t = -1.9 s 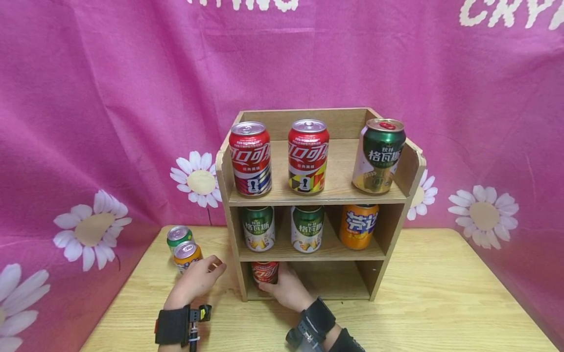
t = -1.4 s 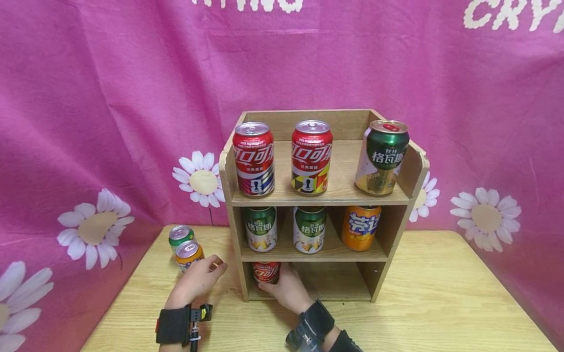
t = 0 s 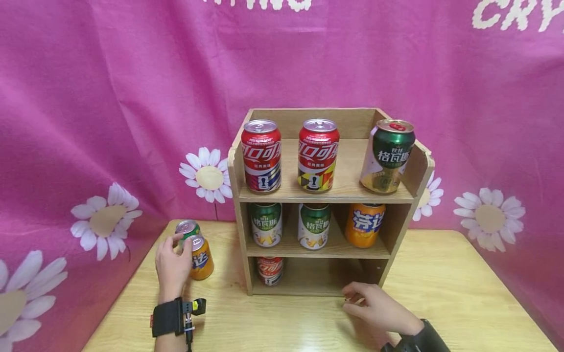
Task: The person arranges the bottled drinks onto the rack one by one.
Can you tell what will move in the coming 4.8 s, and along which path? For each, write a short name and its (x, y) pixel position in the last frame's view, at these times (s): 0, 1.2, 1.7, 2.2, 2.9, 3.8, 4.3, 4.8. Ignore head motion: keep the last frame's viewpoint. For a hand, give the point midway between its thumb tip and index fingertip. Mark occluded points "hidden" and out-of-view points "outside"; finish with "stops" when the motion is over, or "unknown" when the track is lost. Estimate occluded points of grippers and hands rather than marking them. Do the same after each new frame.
orange Fanta can: (199, 258) (198, 254) (197, 255) (197, 256) (196, 243) (247, 262) (303, 285) (328, 302)
left hand: (195, 235) (205, 241) (204, 242) (202, 242) (200, 225) (257, 242) (316, 272) (338, 288)
right hand: (343, 294) (353, 299) (352, 297) (353, 296) (354, 296) stops

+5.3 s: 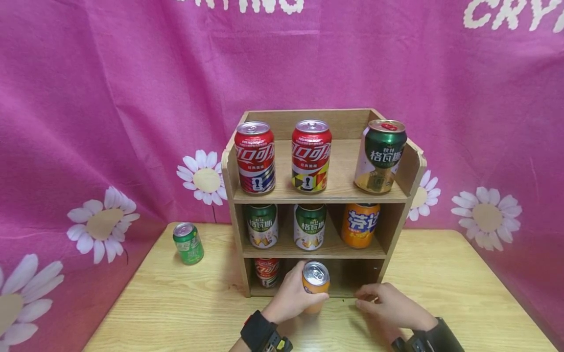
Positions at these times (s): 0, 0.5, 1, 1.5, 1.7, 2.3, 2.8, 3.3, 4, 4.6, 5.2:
orange Fanta can: (315, 286) (314, 281) (311, 277) (312, 275) stops
left hand: (325, 274) (324, 270) (323, 265) (319, 267) (319, 267) (315, 266) (313, 264) stops

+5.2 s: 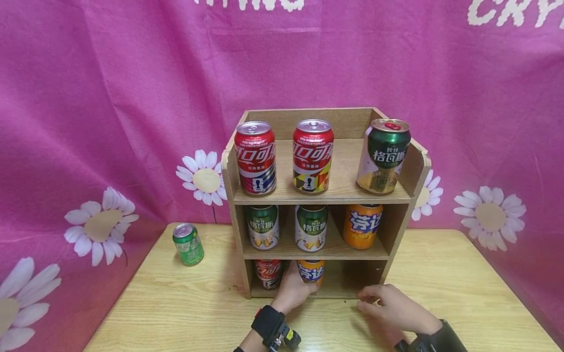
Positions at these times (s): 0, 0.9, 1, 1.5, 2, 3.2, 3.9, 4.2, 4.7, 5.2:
left hand: (313, 264) (309, 273) (307, 279) (274, 311) (201, 260) (197, 226) (196, 232) (195, 236) (195, 234) (201, 229)

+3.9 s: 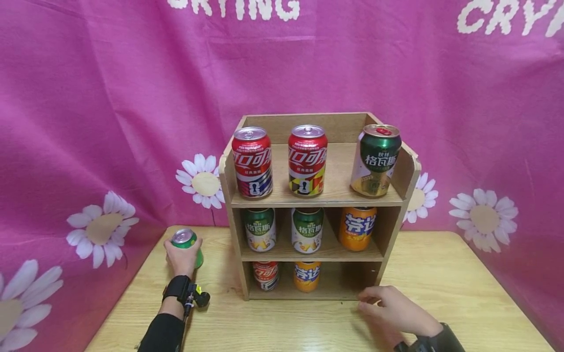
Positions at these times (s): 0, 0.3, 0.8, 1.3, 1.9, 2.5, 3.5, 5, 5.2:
green Sprite can: (187, 248) (186, 253) (187, 252) (191, 249) (218, 268) (266, 293) (327, 302) (345, 282) (346, 280)
left hand: (195, 235) (194, 239) (194, 237) (200, 232) (230, 250) (280, 277) (339, 288) (352, 262) (353, 259)
right hand: (357, 298) (356, 299) (355, 299) (355, 300) (356, 299) (358, 299) (367, 299) stops

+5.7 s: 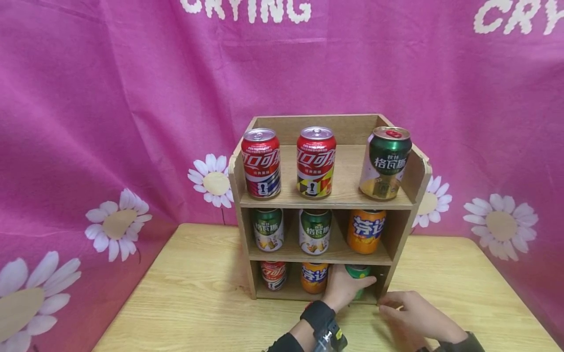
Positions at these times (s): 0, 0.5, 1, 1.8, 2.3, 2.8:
left hand: (362, 257) (356, 266) (357, 265) (355, 272) stops

